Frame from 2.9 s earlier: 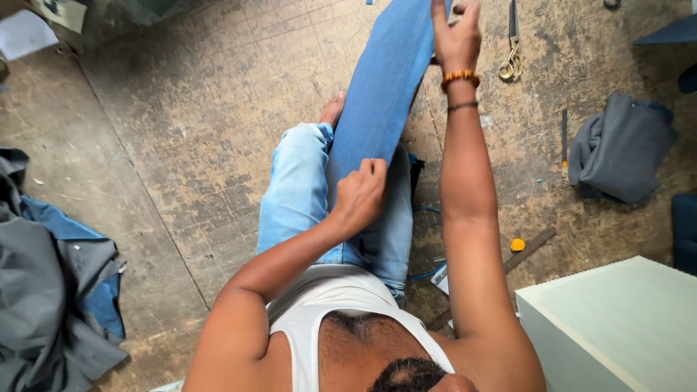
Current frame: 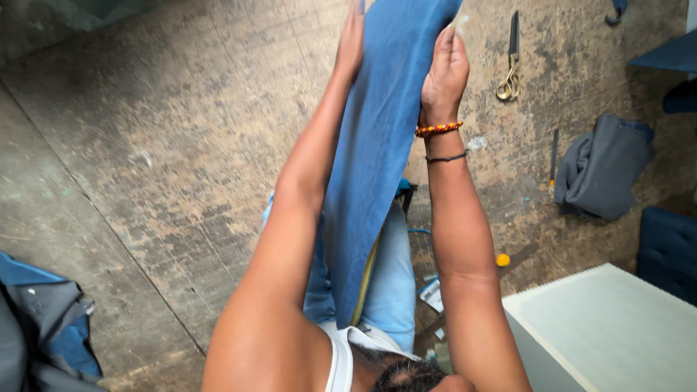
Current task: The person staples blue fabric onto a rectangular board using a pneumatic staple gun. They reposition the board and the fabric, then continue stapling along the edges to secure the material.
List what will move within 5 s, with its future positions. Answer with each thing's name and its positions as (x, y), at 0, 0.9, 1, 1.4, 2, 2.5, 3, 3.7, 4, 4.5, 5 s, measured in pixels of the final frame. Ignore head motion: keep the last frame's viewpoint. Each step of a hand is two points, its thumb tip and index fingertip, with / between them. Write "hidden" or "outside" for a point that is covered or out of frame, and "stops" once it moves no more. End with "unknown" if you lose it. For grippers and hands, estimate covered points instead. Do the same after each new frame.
padded board covered with blue fabric: (381, 147) (364, 141) (366, 143) (363, 160) (334, 149) (336, 143) (352, 125) (343, 148) (341, 150) (338, 158) (363, 165)
blue pneumatic staple gun with hose: (405, 192) (405, 192) (405, 192) (405, 192) (405, 192) (401, 194) (401, 191) (419, 89) (373, 49) (414, 59) (441, 72)
right hand: (455, 3)/(425, 11) (425, 3)/(399, 17) outside/(400, 14) outside/(396, 12) (384, 59)/(383, 75) (383, 194)/(403, 190) (378, 191)/(396, 188) (410, 109)/(418, 87) (386, 68)/(394, 49) (400, 62)/(420, 49) (424, 83)/(417, 78)

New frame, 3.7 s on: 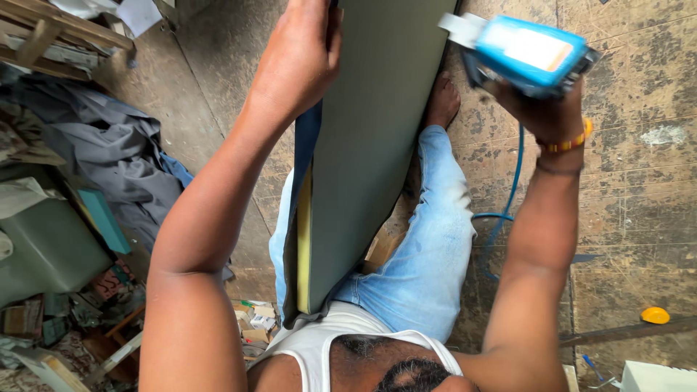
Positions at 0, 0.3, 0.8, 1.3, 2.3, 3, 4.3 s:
padded board covered with blue fabric: (365, 142) (363, 144) (367, 150) (394, 162) (412, 128) (377, 144) (367, 166)
blue pneumatic staple gun with hose: (525, 57) (440, 7) (510, 16) (526, 47) outside outside outside
left hand: (337, 15)/outside (338, 15)/outside (374, 9)/outside outside (399, 2)/outside outside (408, 41)/outside
right hand: (493, 89)/(514, 57) (449, 35)/(454, 9) (475, 24)/(509, 2) (483, 64)/(479, 54) (455, 6)/(431, 48) (420, 13)/(395, 44) (421, 13)/(403, 52)

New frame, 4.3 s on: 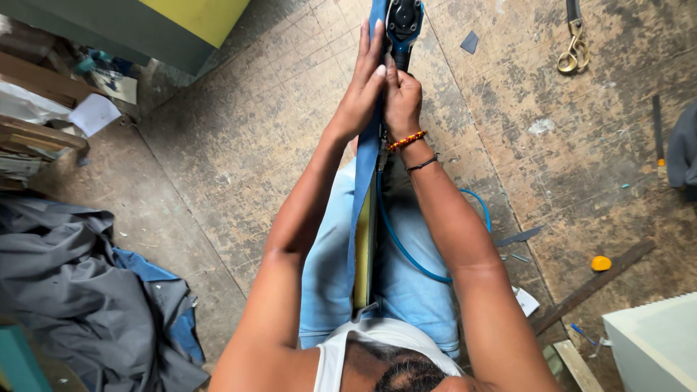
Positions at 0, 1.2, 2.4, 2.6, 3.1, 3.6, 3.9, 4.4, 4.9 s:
padded board covered with blue fabric: (368, 158) (358, 165) (381, 154) (379, 149) (369, 166) (364, 157) (356, 163) (353, 176) (367, 176)
blue pneumatic staple gun with hose: (402, 33) (376, 66) (418, 68) (404, 71) (400, 73) (394, 76) (387, 77) (367, 78) (398, 108)
left hand: (385, 60)/(380, 9) (331, 86)/(312, 35) (368, 93)/(371, 59) (360, 72)/(365, 56) (376, 127)/(367, 85) (357, 79)/(359, 40) (362, 108)/(356, 63) (333, 114)/(323, 70) (336, 122)/(323, 75)
right hand: (388, 45)/(376, 76) (393, 91)/(392, 73) (395, 99)/(408, 135) (384, 95)/(392, 129) (392, 101)/(387, 132) (380, 106)/(375, 138) (371, 111)/(367, 139) (353, 120)/(368, 106) (407, 127)/(418, 105)

